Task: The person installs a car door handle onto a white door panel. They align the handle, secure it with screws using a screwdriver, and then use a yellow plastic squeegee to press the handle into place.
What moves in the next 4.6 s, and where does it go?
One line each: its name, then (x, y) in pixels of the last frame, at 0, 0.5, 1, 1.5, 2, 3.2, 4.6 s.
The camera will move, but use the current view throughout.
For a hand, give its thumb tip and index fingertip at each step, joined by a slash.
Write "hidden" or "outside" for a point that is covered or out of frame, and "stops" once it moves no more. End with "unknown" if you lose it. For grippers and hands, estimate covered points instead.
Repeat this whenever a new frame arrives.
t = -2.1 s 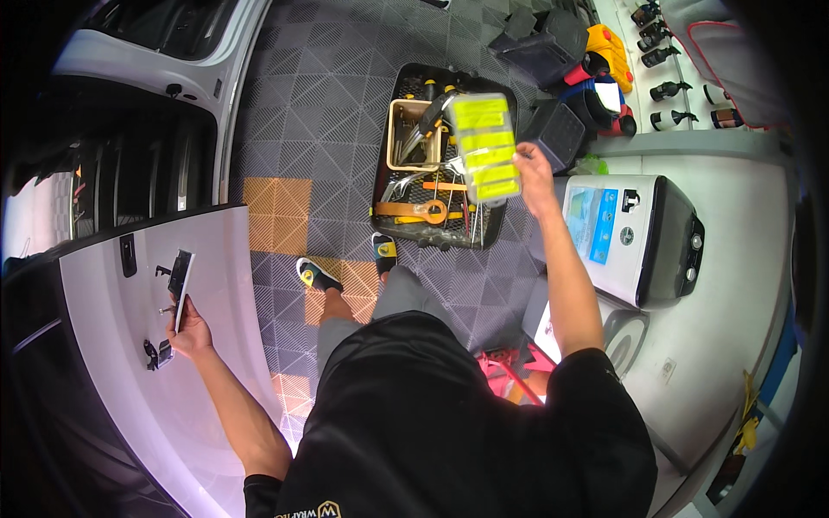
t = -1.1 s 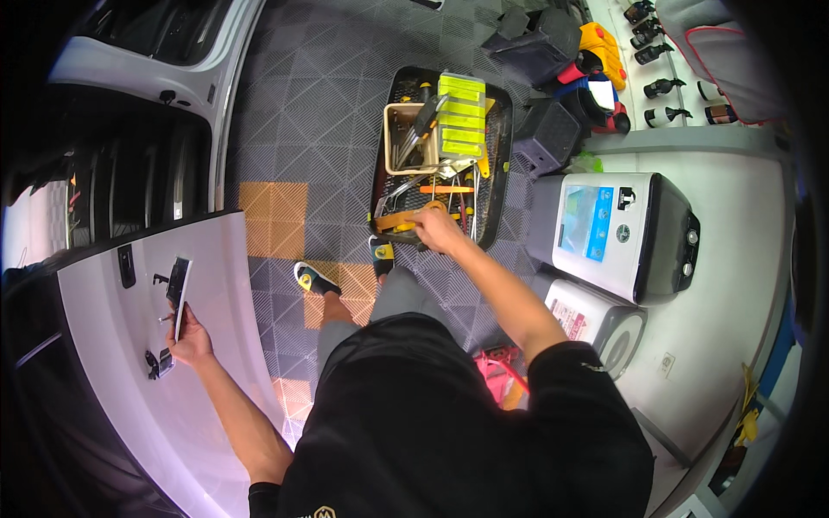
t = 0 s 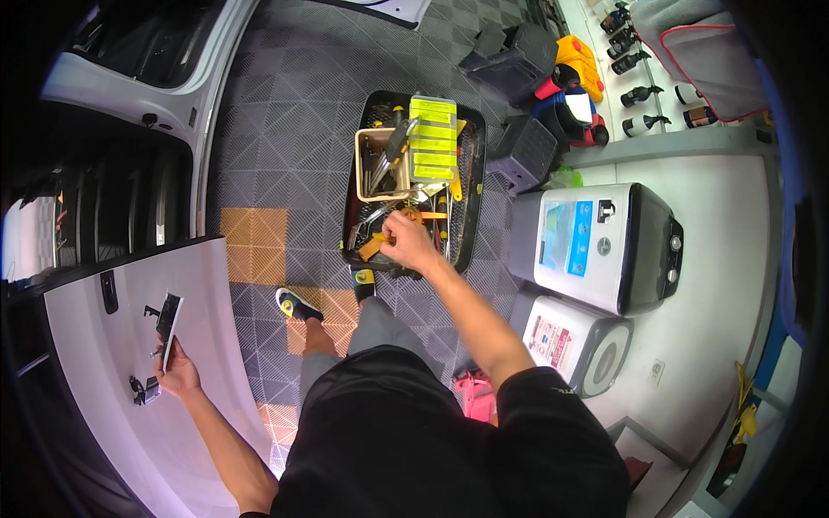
white and black car door handle: (167, 337) (165, 332) (172, 340) (168, 354) (175, 354) (172, 360) (166, 357)
narrow yellow pry tool: (391, 241) (331, 314) (362, 349) (316, 387) (174, 367) (181, 351) (160, 341)
right hand: (386, 242)/(392, 234) (340, 314)/(336, 303) (373, 355)/(360, 345) (300, 394)/(301, 382) (170, 377)/(157, 378) (177, 372)/(166, 361) (146, 372)/(150, 370)

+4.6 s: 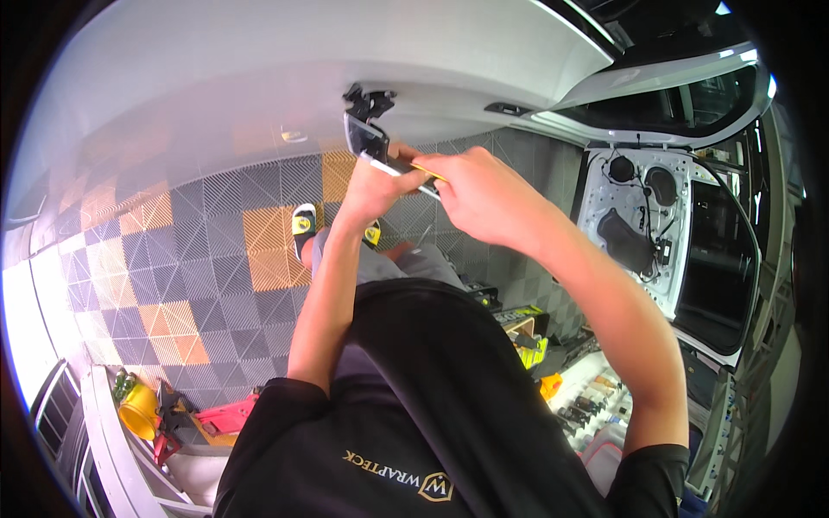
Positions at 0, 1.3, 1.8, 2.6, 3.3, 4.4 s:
white and black car door handle: (395, 166) (327, 149) (354, 159) (398, 178) (448, 138) (434, 153)
narrow yellow pry tool: (430, 172) (480, 335) stops
small silver screwdriver: hidden (383, 245) (348, 236) (476, 212) hidden hidden
left hand: (430, 173)/(424, 164) (323, 152)/(329, 138) (341, 155)/(348, 141) (401, 188)/(422, 146) (343, 108)/(359, 130) (360, 135)/(362, 135)
right hand: (447, 183)/(428, 171) (363, 291)/(361, 288) (340, 243)/(341, 241) (503, 240)/(485, 193) (559, 204)/(538, 188) (541, 197)/(518, 188)

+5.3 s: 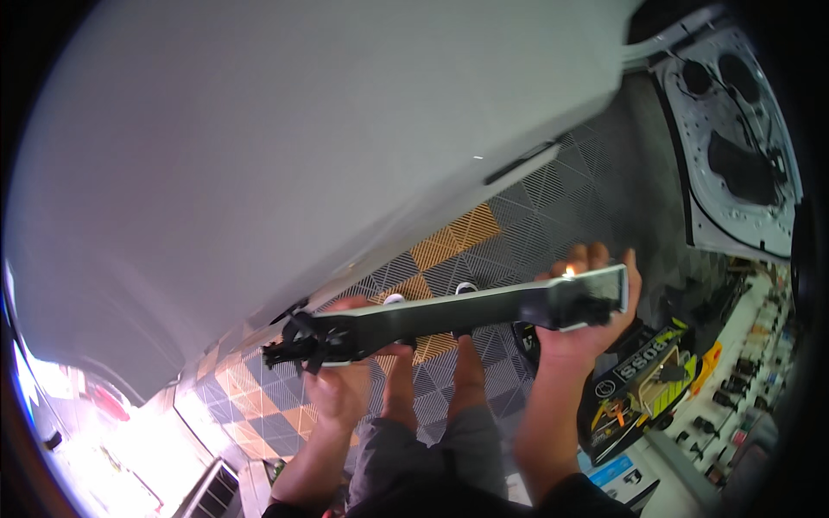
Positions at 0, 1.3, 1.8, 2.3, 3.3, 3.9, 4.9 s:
white and black car door handle: (453, 315) (516, 319) (506, 321) (477, 330) (459, 337) (449, 337) (451, 335)
left hand: (351, 377)/(365, 295) (505, 357)/(549, 255) (506, 349)/(544, 252) (509, 316)/(545, 269) (506, 306)/(543, 265) (502, 298)/(534, 260) (501, 293)/(536, 257)
right hand: (628, 251)/(598, 264) (596, 261)/(588, 223) (585, 256)/(577, 227) (599, 272)/(593, 247) (532, 367)/(531, 353) (540, 359)/(533, 339) (516, 372)/(527, 353)

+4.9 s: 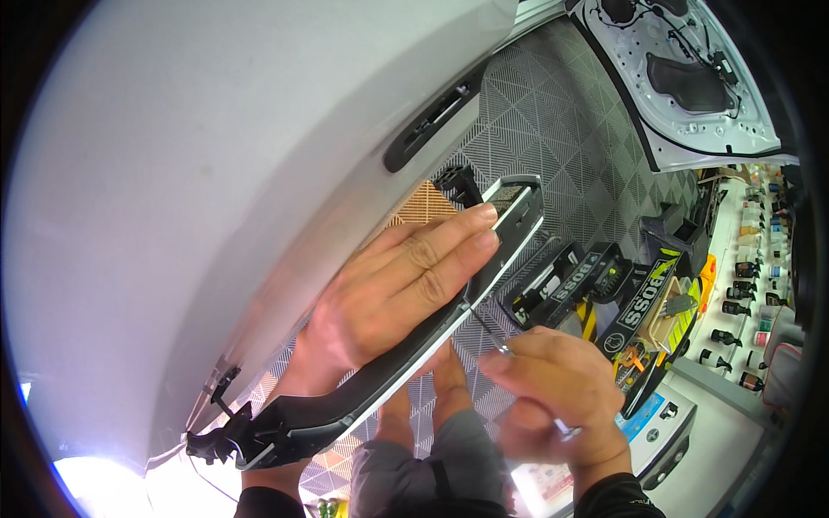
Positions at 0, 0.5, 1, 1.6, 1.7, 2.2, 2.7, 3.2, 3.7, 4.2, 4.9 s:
white and black car door handle: (404, 355) (403, 354) (401, 356) (405, 354) (406, 352) (398, 352) (401, 342) (413, 333) (407, 335) (403, 332) (411, 320)
small silver screwdriver: (521, 369) (521, 340) (486, 362) (519, 368) (512, 366) (520, 332) (524, 313) (516, 345) (522, 317) stops
left hand: (453, 287)/(479, 233) (454, 293)/(479, 235) (448, 292)/(489, 239) (449, 293)/(484, 244) (452, 291)/(480, 243) (448, 289)/(457, 233) (442, 295)/(450, 223) (442, 291)/(458, 224) (445, 301)/(460, 224) (439, 302)/(448, 223) (457, 305)/(450, 215)
right hand: (490, 387)/(496, 361) (522, 365)/(513, 337) (443, 390)/(461, 358) (472, 395)/(483, 365) (466, 393)/(476, 359) (482, 348)/(487, 327) (533, 326)/(494, 319) (491, 350)/(476, 332) (498, 322)/(486, 318) (522, 320)/(486, 316) (520, 325)/(578, 186)

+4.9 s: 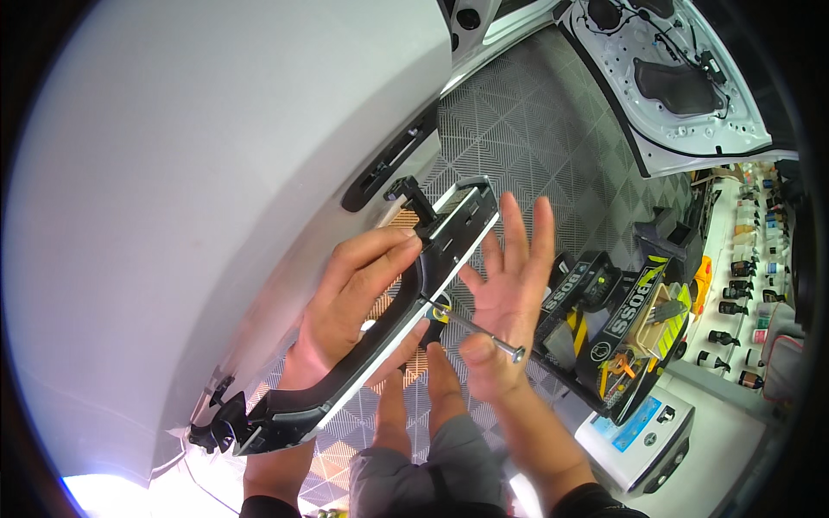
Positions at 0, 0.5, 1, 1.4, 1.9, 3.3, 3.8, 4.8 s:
white and black car door handle: (381, 337) (367, 348) (364, 354) (365, 356) (363, 318) (367, 311) (360, 297) (356, 286)
small silver screwdriver: (475, 330) (468, 329) (462, 344) (455, 343) (362, 313) (381, 314) (342, 313) (337, 311)
slim orange trim tool: (627, 370) (627, 370) (627, 370) (627, 370) (627, 370) hidden (620, 366) (602, 390)
left hand: (425, 322)/(413, 243) (424, 348)/(395, 231) (421, 337)/(412, 216) (404, 338)/(406, 228) (363, 313)/(396, 226) (372, 308)/(389, 222) (355, 313)/(368, 223) (347, 309)/(361, 220)
right hand: (466, 343)/(544, 205) (430, 346)/(461, 206) (416, 346)/(473, 199) (492, 381)/(553, 252) (620, 376)/(619, 372) (629, 363)/(626, 357) (620, 376)/(626, 366) (635, 355)/(644, 345)

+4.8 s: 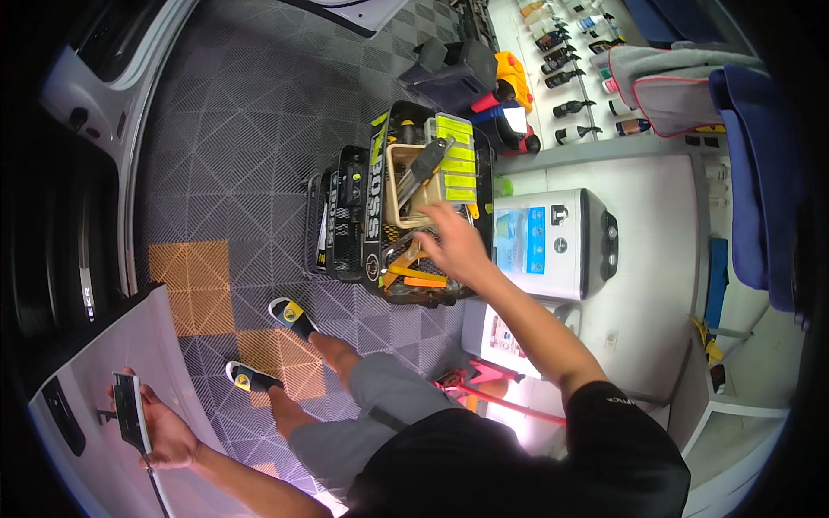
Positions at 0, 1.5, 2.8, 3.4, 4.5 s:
white and black car door handle: (139, 440) (128, 421) (163, 477) (171, 486) (174, 470)
small silver screwdriver: (145, 462) hidden (172, 444) (170, 447) hidden
yellow long-handled squeegee: (474, 208) (467, 175) (113, 405) (137, 446) (175, 484)
left hand: (141, 464)/(110, 397) (135, 459)/(105, 390) (157, 458)/(113, 402) (156, 465)/(112, 388) (151, 438)/(115, 385)
right hand: (422, 237)/(425, 218) (478, 205)/(485, 194) (131, 403)/(100, 408) (155, 456)/(150, 450) (135, 475)/(142, 458)

